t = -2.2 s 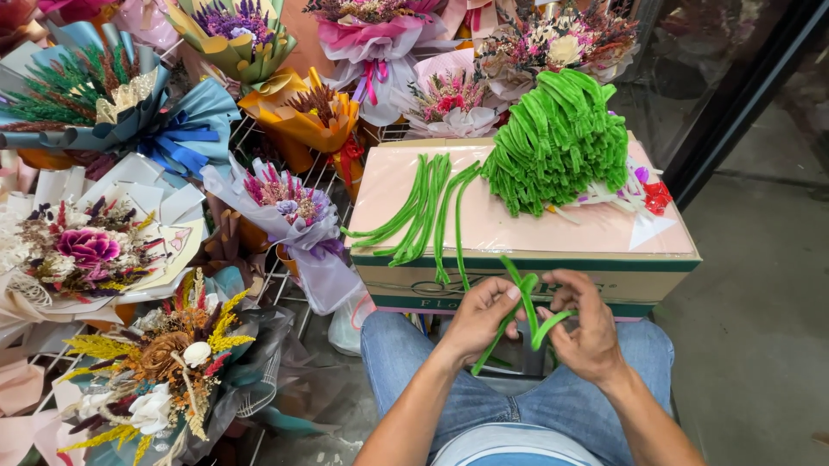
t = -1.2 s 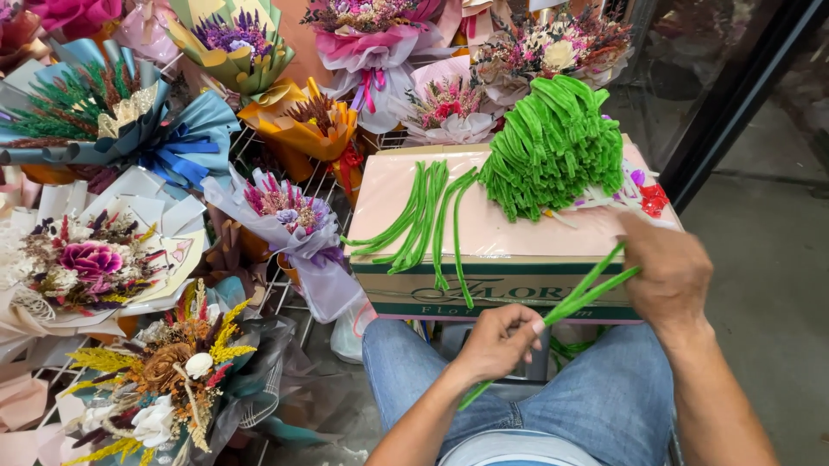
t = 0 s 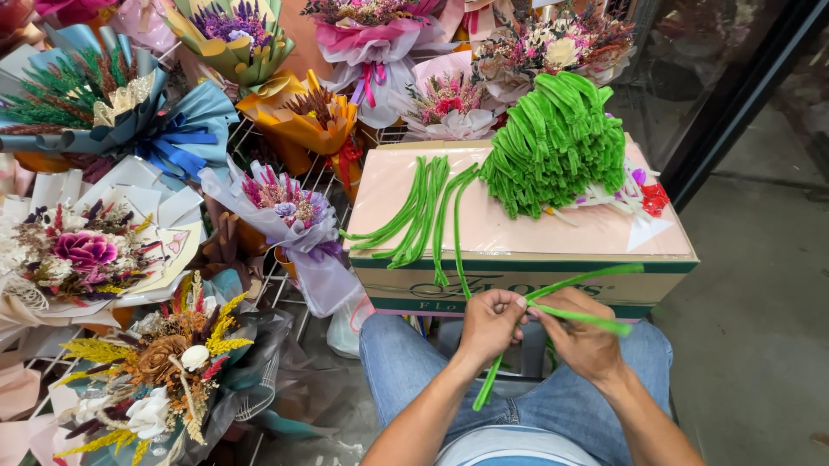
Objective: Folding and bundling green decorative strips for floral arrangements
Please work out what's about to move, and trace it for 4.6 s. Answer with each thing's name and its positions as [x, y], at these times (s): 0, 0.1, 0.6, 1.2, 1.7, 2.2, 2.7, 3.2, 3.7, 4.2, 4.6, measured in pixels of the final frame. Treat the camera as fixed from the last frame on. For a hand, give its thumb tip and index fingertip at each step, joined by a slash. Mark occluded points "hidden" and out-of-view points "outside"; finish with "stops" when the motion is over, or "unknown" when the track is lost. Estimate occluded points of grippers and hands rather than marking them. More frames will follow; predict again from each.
small bunch of green pipe cleaners: [527, 303] [530, 304] [541, 305] [541, 301] [540, 303] [540, 311] [542, 318] [540, 318] [532, 319] [532, 328] [526, 329]
left hand: [524, 302]/[525, 305] [523, 305]/[524, 307] [531, 308]/[531, 306] [541, 312]/[547, 311] [535, 306]/[539, 305] [536, 308]/[537, 310] [533, 301]/[534, 302] [531, 298]/[533, 295] [528, 299]/[530, 298] [531, 307]/[532, 304] [533, 306]/[535, 308]
right hand: [533, 305]/[525, 301] [542, 308]/[532, 307] [547, 303]/[534, 304] [546, 285]/[557, 319] [551, 306]/[545, 306] [548, 303]/[536, 309] [549, 300]/[544, 322] [549, 300]/[536, 298] [543, 287]/[540, 282] [538, 288]/[534, 285] [538, 289]/[529, 287]

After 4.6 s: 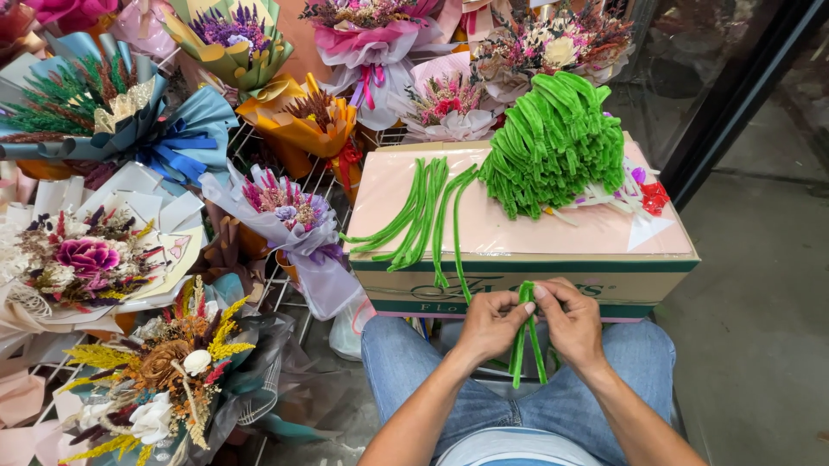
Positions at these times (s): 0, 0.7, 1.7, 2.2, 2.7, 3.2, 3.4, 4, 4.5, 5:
small bunch of green pipe cleaners: [527, 326] [528, 323] [527, 318] [532, 314] [532, 291] [527, 289] [523, 288] [516, 313] [530, 319] [525, 323]
left hand: [534, 304]/[536, 305] [533, 300]/[533, 303] [524, 286]/[524, 281] [525, 288]/[524, 280] [521, 286]/[529, 283] [519, 290]/[527, 289] [518, 287]/[524, 285] [517, 275]/[513, 271] [527, 281]/[524, 276] [521, 280]/[522, 276]
right hand: [538, 286]/[529, 285] [539, 289]/[531, 282] [532, 287]/[520, 285] [534, 288]/[526, 284] [539, 284]/[528, 275] [535, 281]/[526, 282] [531, 278]/[519, 274] [525, 281]/[509, 278] [529, 292]/[520, 298] [532, 290]/[515, 294]

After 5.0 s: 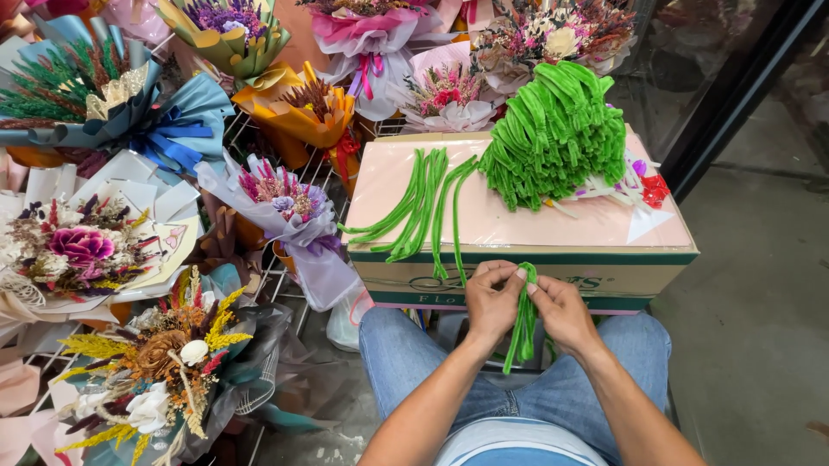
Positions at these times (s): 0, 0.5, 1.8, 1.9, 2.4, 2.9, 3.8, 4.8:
small bunch of green pipe cleaners: [525, 317] [529, 314] [519, 282] [518, 281] [515, 269] [524, 281] [523, 315] [526, 320]
left hand: [521, 273]/[521, 270] [524, 273]/[525, 268] [521, 253]/[524, 254] [512, 258]/[514, 259] [531, 275]/[535, 286] [515, 255]/[513, 252] [530, 272]/[533, 269] [531, 272]/[536, 270]
right hand: [531, 284]/[514, 288] [535, 286]/[522, 289] [522, 297]/[509, 309] [524, 299]/[511, 312] [523, 299]/[513, 317] [533, 302]/[524, 319] [530, 281]/[518, 295] [528, 286]/[519, 303]

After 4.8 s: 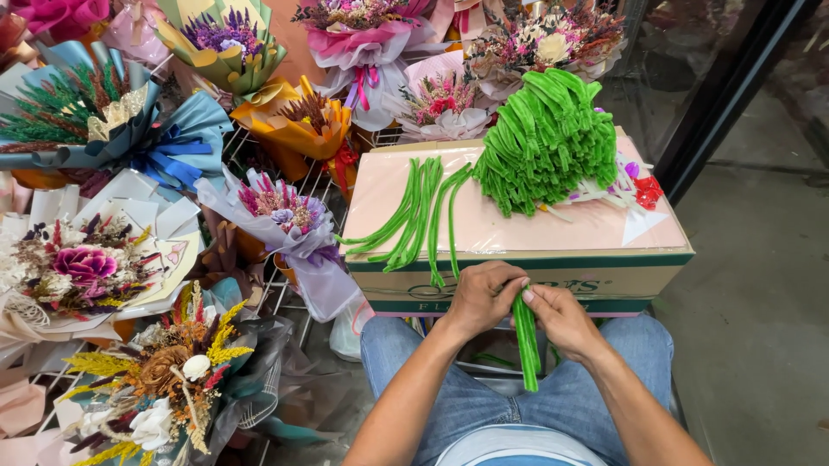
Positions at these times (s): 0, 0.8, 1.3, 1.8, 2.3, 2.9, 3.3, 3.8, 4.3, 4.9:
small bunch of green pipe cleaners: [523, 326] [517, 286] [516, 282] [522, 287] [529, 307] [530, 312] [528, 311] [531, 311] [532, 305] [517, 298]
left hand: [526, 278]/[530, 276] [510, 266]/[512, 263] [523, 282]/[520, 289] [515, 278]/[523, 265] [516, 300]/[525, 294] [517, 308]/[523, 305] [511, 306]/[522, 299] [513, 307]/[521, 305] [524, 298]/[529, 278] [514, 288]/[518, 285]
right hand: [525, 291]/[516, 309] [524, 295]/[515, 317] [528, 295]/[525, 319] [532, 296]/[527, 319] [540, 310]/[542, 336] [541, 314]/[545, 340] [541, 315]/[545, 341] [544, 315]/[549, 342] [540, 310]/[544, 335] [512, 303]/[509, 290]

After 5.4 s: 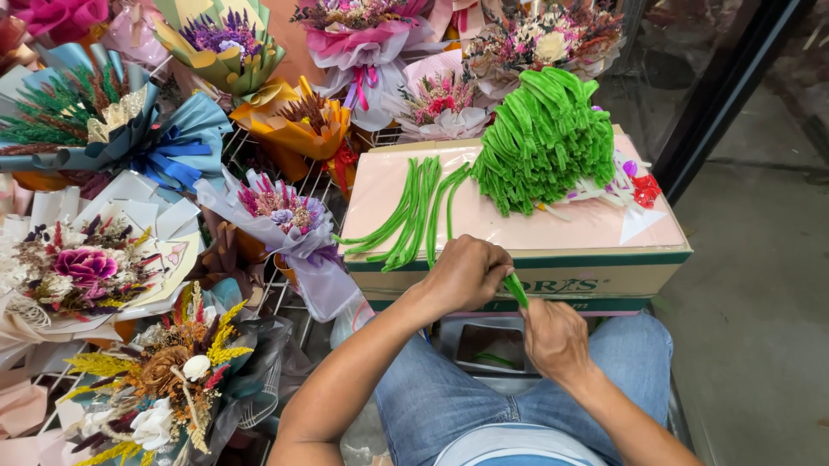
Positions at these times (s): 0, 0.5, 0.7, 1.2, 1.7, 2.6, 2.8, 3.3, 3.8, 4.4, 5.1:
small bunch of green pipe cleaners: [517, 290] [525, 326] [522, 321] [520, 315] [523, 319] [519, 311] [516, 310] [520, 299] [512, 273] [517, 289] [538, 271]
left hand: [504, 270]/[509, 271] [517, 292]/[519, 294] [520, 285]/[524, 266] [519, 288]/[520, 279] [523, 289]/[522, 282] [516, 277]/[513, 271] [514, 277]/[511, 273] [525, 289]/[525, 294] [524, 283]/[529, 289] [518, 244]/[528, 257] [471, 239]/[486, 238]
right hand: [526, 311]/[530, 322] [520, 310]/[511, 301] [521, 298]/[509, 299] [524, 299]/[512, 297] [521, 306]/[518, 301] [522, 301]/[513, 297] [516, 308]/[505, 304] [521, 303]/[512, 301] [515, 308]/[507, 322] [521, 318]/[514, 336] [543, 301]/[529, 314]

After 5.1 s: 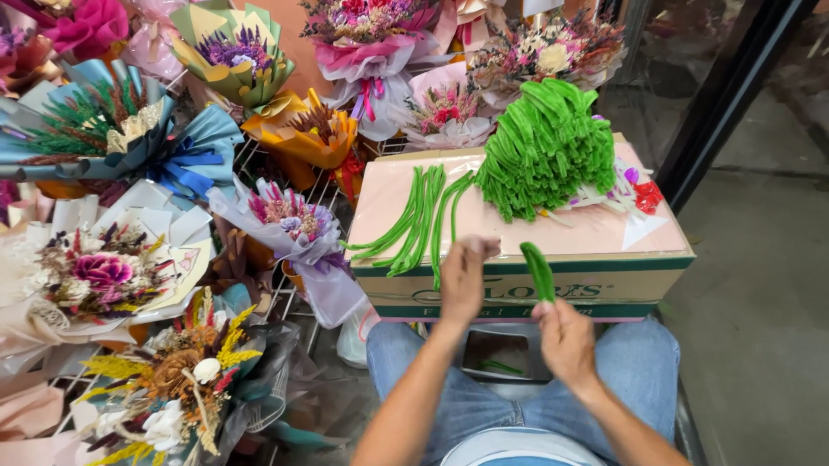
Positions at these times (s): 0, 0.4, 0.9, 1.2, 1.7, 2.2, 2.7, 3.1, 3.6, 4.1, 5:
small bunch of green pipe cleaners: [541, 277] [511, 269] [515, 265] [510, 292] [514, 280] [527, 290] [537, 308] [533, 287] [519, 295] [520, 302] [540, 305]
left hand: [476, 245]/[490, 244] [529, 282]/[536, 299] [531, 295]/[538, 290] [501, 250]/[506, 262] [532, 297]/[543, 301] [495, 300]/[519, 269] [532, 308]/[544, 294] [536, 313]/[550, 287] [522, 275]/[536, 276] [541, 329]/[548, 314] [524, 309]/[525, 306]
right hand: [547, 307]/[534, 320] [531, 301]/[535, 303] [527, 301]/[517, 317] [523, 324]/[510, 333] [529, 318]/[530, 347] [540, 312]/[531, 329] [540, 319]/[524, 327] [543, 318]/[529, 328] [527, 332]/[518, 344] [546, 322]/[539, 341] [560, 309]/[556, 299]

